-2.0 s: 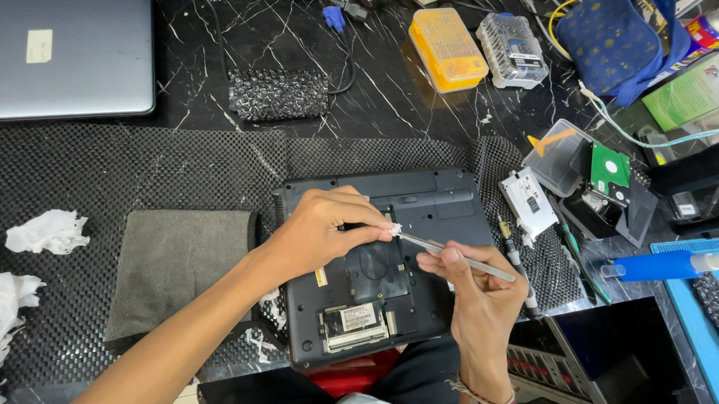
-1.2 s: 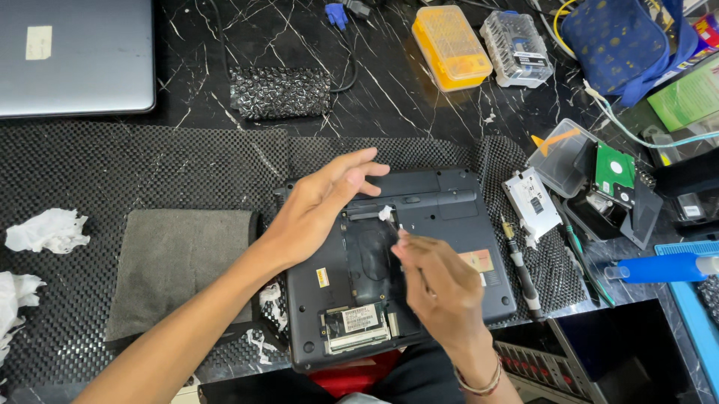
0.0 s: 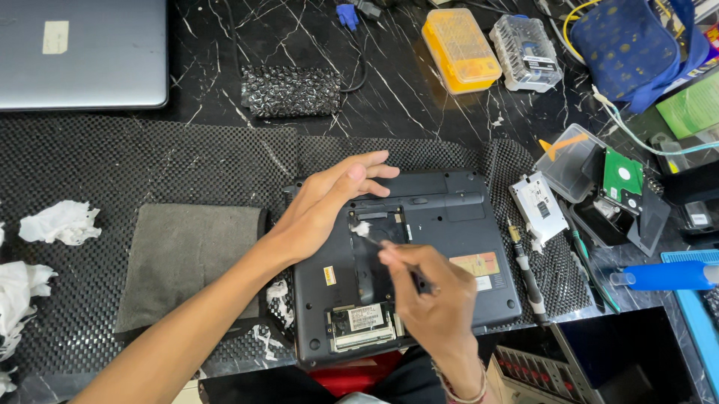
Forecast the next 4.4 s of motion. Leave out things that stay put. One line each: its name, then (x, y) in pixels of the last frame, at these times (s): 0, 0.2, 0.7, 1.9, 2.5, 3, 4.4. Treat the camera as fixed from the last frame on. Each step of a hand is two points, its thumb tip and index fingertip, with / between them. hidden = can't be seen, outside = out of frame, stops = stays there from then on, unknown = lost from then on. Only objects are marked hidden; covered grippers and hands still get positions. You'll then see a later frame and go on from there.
metal tweezers: (398, 259) (397, 259) (401, 279) (429, 294) (431, 294) (456, 289) (444, 352)
small white tissue wad: (362, 228) (359, 227) (359, 251) (364, 289) (368, 287) (393, 293) (426, 324)
left hand: (358, 169)/(388, 153) (359, 169)/(389, 153) (360, 170)/(389, 155) (373, 213)/(414, 220) (375, 259)/(404, 267) (408, 235)/(436, 256) (446, 227)/(473, 257)
right hand: (387, 259)/(391, 258) (387, 257)/(388, 258) (391, 278)/(393, 275) (407, 293)/(413, 297) (416, 293)/(418, 290) (438, 285)/(442, 286) (450, 364)/(452, 379)

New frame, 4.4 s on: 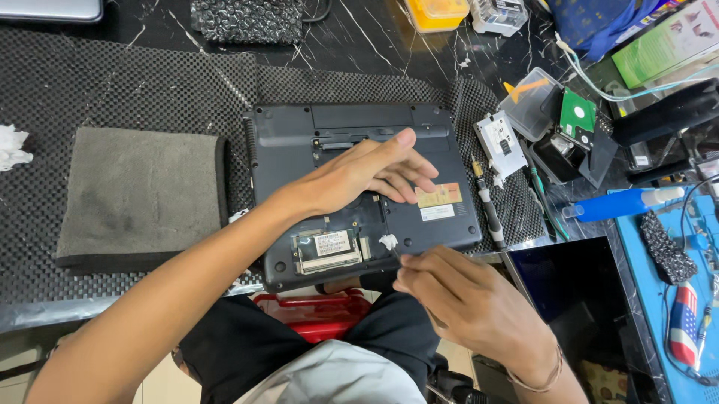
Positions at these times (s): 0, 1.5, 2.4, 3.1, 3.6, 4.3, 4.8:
metal tweezers: (406, 265) (456, 254) (431, 255) (379, 191) (378, 190) (364, 201) (392, 196)
small white tissue wad: (389, 240) (394, 218) (383, 229) (383, 240) (390, 247) (390, 251) (391, 254)
left hand: (405, 133)/(435, 178) (391, 221)/(396, 219) (401, 183)/(407, 202) (366, 122)/(409, 161) (362, 107)/(409, 148) (356, 103)/(408, 150) (371, 125)/(409, 167)
right hand: (411, 276)/(413, 288) (436, 249)/(445, 249) (411, 248)/(411, 250) (370, 202)/(393, 208) (367, 199)/(379, 212) (350, 209)/(390, 226) (378, 205)/(390, 222)

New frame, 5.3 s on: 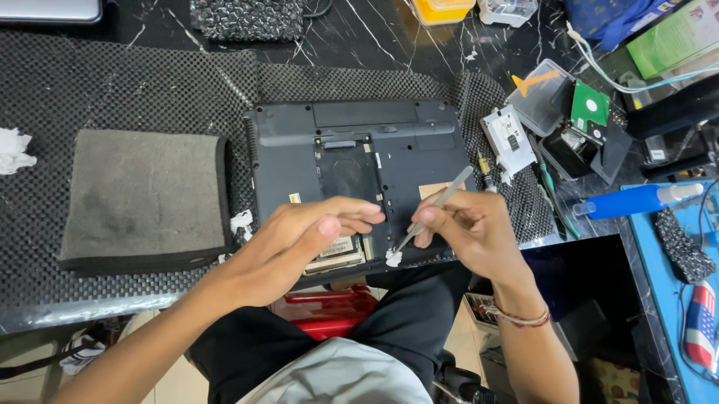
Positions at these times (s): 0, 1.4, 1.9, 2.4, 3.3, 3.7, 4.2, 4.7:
metal tweezers: (434, 209) (420, 224) (420, 227) (377, 233) (358, 275) (328, 282) (327, 284) (327, 278)
small white tissue wad: (393, 257) (399, 257) (374, 264) (332, 270) (295, 257) stops
left hand: (337, 220)/(380, 216) (332, 234)/(354, 215) (282, 239)/(324, 197) (228, 262)/(280, 196) (214, 259)/(276, 190) stops
right hand: (423, 211)/(415, 222) (411, 229)/(409, 238) (410, 229)/(397, 237) (368, 233)/(355, 243) (339, 268)/(330, 264) (318, 285)/(319, 287) (313, 294)/(315, 287) (335, 276)/(325, 282)

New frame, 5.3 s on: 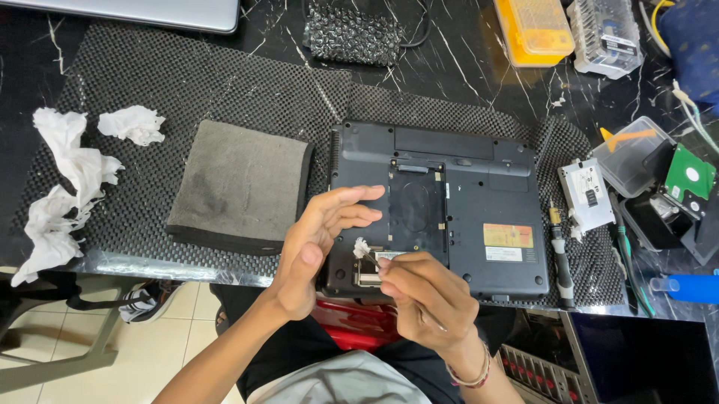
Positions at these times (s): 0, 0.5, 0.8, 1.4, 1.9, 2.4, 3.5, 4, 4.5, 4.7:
metal tweezers: (402, 290) (421, 270) (437, 260) (440, 235) (445, 209) (457, 207) (446, 193) (471, 203) (480, 219) (486, 243)
small white tissue wad: (361, 247) (389, 244) (403, 243) (408, 200) (428, 173) (444, 173) (431, 156) (449, 162) (442, 194) (446, 223)
left hand: (309, 251)/(363, 195) (324, 225)/(370, 179) (380, 193)/(409, 155) (398, 112)/(431, 96) (407, 118)/(440, 108) (407, 116)/(440, 107) (411, 122)/(447, 113) (425, 136)/(456, 120) (441, 168)/(465, 140) (454, 210)/(479, 172)
right hand: (396, 273)/(386, 278) (418, 272)/(413, 266) (440, 264)/(429, 263) (430, 235)/(430, 222) (441, 215)/(437, 201) (463, 211)/(453, 202) (447, 196)/(440, 185) (467, 199)/(464, 188) (480, 225)/(470, 215) (485, 248)/(476, 238)

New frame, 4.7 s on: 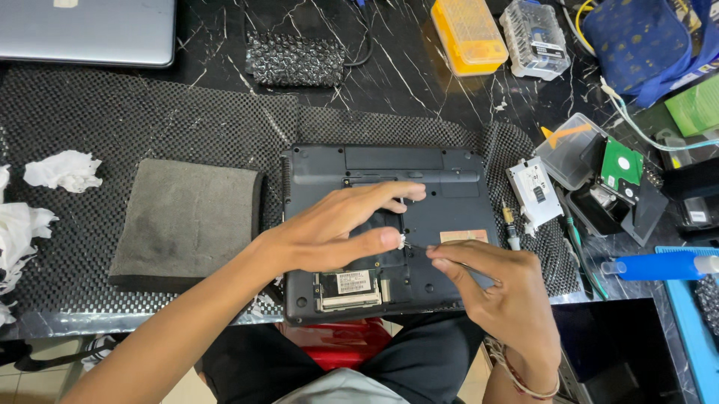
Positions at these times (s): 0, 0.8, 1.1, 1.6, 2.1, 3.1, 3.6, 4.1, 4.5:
metal tweezers: (440, 256) (460, 243) (467, 246) (469, 253) (432, 249) (421, 248) (459, 240) (461, 247) (457, 248)
small white tissue wad: (401, 240) (403, 224) (407, 227) (408, 233) (384, 228) (389, 225) (406, 211) (405, 219) (402, 220)
left hand: (398, 233)/(424, 189) (363, 237)/(382, 234) (353, 249)/(386, 229) (363, 244)/(368, 225) (364, 232)/(365, 230) (359, 191)/(374, 194) (369, 258)/(381, 251) (378, 249)/(373, 248) (377, 257)/(374, 252)
right hand: (440, 261)/(431, 253) (446, 239)/(437, 238) (452, 241)/(443, 245) (455, 248)/(446, 252) (422, 244)/(411, 247) (419, 248)/(409, 250) (445, 235)/(438, 237) (444, 241)/(439, 243) (442, 241)/(436, 244)

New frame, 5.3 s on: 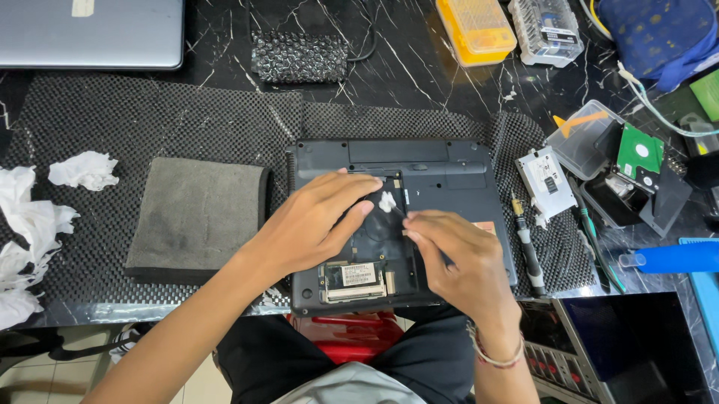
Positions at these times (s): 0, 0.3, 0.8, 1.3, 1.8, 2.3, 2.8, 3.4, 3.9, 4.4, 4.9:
metal tweezers: (421, 235) (427, 256) (468, 251) (414, 208) (423, 199) (412, 203) (404, 208) (405, 209) (405, 208) (403, 214) (408, 211)
small white tissue wad: (386, 202) (387, 237) (408, 229) (403, 247) (406, 252) (412, 256) (408, 257) (412, 264) (413, 260) (416, 267) (416, 265)
left hand: (368, 206)/(380, 189) (367, 215)/(382, 199) (375, 259)/(384, 248) (386, 217)/(392, 221) (380, 210)/(395, 205) (383, 213)/(397, 205) stops
right hand: (412, 230)/(404, 234) (421, 259)/(415, 257) (451, 247)/(445, 244) (403, 214)/(413, 224) (415, 194)/(413, 218) (406, 199)/(406, 227) (398, 203)/(399, 233) stops

